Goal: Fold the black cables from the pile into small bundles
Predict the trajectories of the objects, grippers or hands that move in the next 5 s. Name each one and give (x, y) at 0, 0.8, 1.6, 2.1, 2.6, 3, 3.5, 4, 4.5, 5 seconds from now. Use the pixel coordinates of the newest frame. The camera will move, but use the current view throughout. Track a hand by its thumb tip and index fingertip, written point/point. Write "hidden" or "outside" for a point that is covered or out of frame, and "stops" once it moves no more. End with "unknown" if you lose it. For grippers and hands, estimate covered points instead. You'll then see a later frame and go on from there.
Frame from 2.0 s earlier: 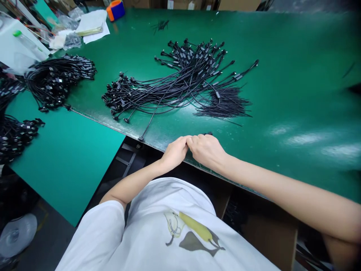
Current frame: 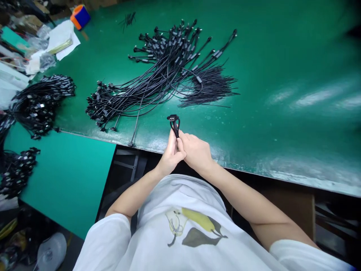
black cable: (175, 128) outside hidden hidden hidden hidden hidden hidden hidden hidden
black cable: hidden hidden (138, 106) (123, 70) (134, 113) (151, 132) (142, 123) (160, 128) (170, 133) (171, 144)
left hand: (189, 151)/(177, 124) (137, 130)/(139, 126) (122, 129)/(122, 120) (84, 112)/(90, 115) (101, 130)/(110, 125) (131, 139)/(141, 144) (121, 125)/(127, 124) (160, 136)/(165, 137) (165, 140)/(166, 152) (182, 159)/(174, 145)
right hand: (177, 139)/(176, 133) outside (155, 100)/(157, 100) (166, 20)/(177, 28) (176, 105)/(180, 109) (192, 105)/(196, 106) (197, 132)/(191, 131) (170, 144)/(175, 147) (179, 118)/(182, 131) (168, 132)/(167, 134)

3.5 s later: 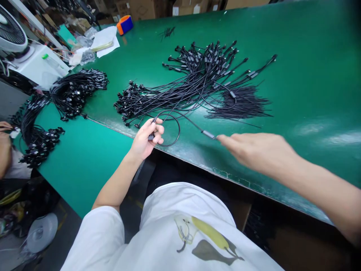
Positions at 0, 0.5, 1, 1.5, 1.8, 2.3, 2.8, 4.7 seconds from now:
black cable: (175, 124) (193, 133) (203, 139) (199, 151) (204, 154) (207, 156) (211, 156) (210, 143)
left hand: (158, 122)/(162, 122) (194, 140)/(195, 142) (198, 145)/(193, 158) (205, 168)/(198, 153) (210, 171)/(206, 160) (205, 153)/(215, 167) (216, 157)/(218, 168) (204, 152)/(204, 155)
right hand: (229, 145)/(221, 143) (199, 151)/(203, 155) (220, 126)/(215, 140) (205, 138)/(198, 140) (202, 136)/(206, 141) (206, 131)/(205, 136) (223, 118)/(210, 137) (205, 158)/(197, 161)

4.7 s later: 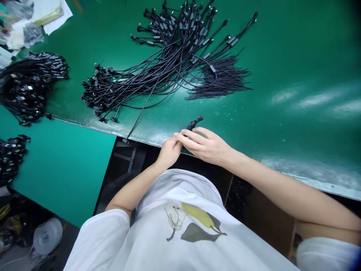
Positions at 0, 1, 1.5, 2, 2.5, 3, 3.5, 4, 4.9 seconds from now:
black cable: (191, 128) (181, 131) (179, 148) (187, 132) (181, 120) (186, 126) (233, 121) outside hidden
black cable: (148, 99) (148, 99) (148, 99) (148, 99) (148, 99) (148, 99) (148, 99) (147, 95) (133, 16)
left hand: (186, 139)/(187, 141) (181, 131)/(183, 134) (179, 133)/(188, 135) (192, 145)/(190, 130) (194, 141)/(191, 120) (182, 123)/(192, 135) (184, 128)/(183, 111) (138, 128)/(139, 126) (63, 155)/(76, 159)
right hand: (187, 145)/(180, 149) (183, 136)/(188, 141) (182, 146)/(187, 155) (191, 134)/(194, 145) (187, 129)/(188, 115) (196, 132)/(191, 130) (249, 131)/(242, 126) outside unknown

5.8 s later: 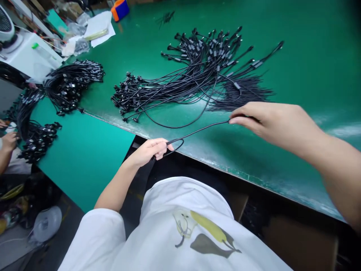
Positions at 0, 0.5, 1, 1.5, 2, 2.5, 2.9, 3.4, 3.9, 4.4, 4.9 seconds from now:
black cable: (183, 139) (172, 126) (191, 136) (195, 135) (199, 144) (201, 155) (210, 151) (217, 153) (211, 147) (200, 133) (202, 133)
black twist tie: hidden hidden hidden hidden hidden hidden hidden hidden hidden (277, 96) (290, 94)
left hand: (167, 142)/(171, 150) (153, 124)/(160, 121) (193, 141)/(195, 144) (190, 142)/(187, 154) (202, 154)/(199, 144) (209, 146)/(215, 156) (218, 143)/(216, 156) (223, 149)/(222, 156) (217, 148)/(210, 158) (207, 134)/(202, 143) (209, 135)/(207, 139)
right hand: (233, 117)/(231, 117) (237, 136)/(229, 131) (195, 143)/(199, 144) (216, 121)/(210, 136) (203, 124)/(211, 129) (214, 113)/(203, 123) (218, 109)/(207, 125) (228, 105)/(213, 129) (224, 113)/(213, 131) (277, 92)/(286, 96) (297, 94)/(302, 96)

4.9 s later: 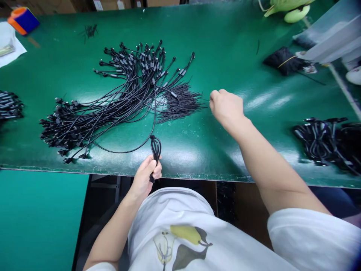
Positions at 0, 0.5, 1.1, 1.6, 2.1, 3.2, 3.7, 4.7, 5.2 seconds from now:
black cable: (155, 154) (165, 156) (160, 170) (139, 165) (151, 173) (148, 157) (152, 163) (161, 148) (171, 154)
black twist tie: (206, 101) (160, 163) hidden hidden hidden hidden hidden hidden hidden
left hand: (159, 160)/(160, 159) (163, 164)/(167, 163) (163, 177)/(163, 180) (143, 169)/(143, 164) (151, 172)/(159, 168) (157, 178)/(157, 160) (148, 168)/(144, 160) (148, 140)/(159, 139) (173, 157)/(171, 148)
right hand: (211, 100)/(214, 102) (166, 170)/(164, 169) (164, 180)/(166, 177) (146, 165)/(153, 169) (155, 179)/(158, 182) (157, 168)/(155, 155) (160, 167)/(159, 153) (165, 154)/(164, 145) (174, 160)/(173, 151)

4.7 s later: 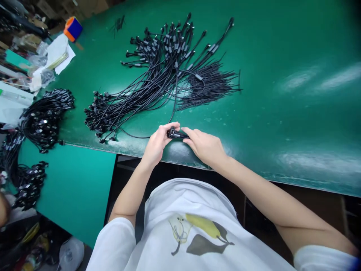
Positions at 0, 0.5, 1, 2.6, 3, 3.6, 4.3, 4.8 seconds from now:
black cable: (178, 134) (189, 140) outside hidden hidden hidden hidden hidden
black cable: (172, 115) (172, 115) (163, 125) (109, 3) (150, 10) (139, 105) (155, 133) (145, 129)
left hand: (164, 124)/(176, 124) (191, 143)/(189, 135) (154, 135)/(148, 122) (66, 134)/(74, 134) (105, 128)/(108, 128) (84, 153)/(88, 157) (122, 151)/(130, 153) (112, 141)/(118, 141)
right hand: (183, 140)/(183, 132) (192, 147)/(192, 139) outside outside (136, 32)/(142, 48) (183, 84)/(194, 81) (180, 118)/(183, 111) (213, 118)/(207, 115)

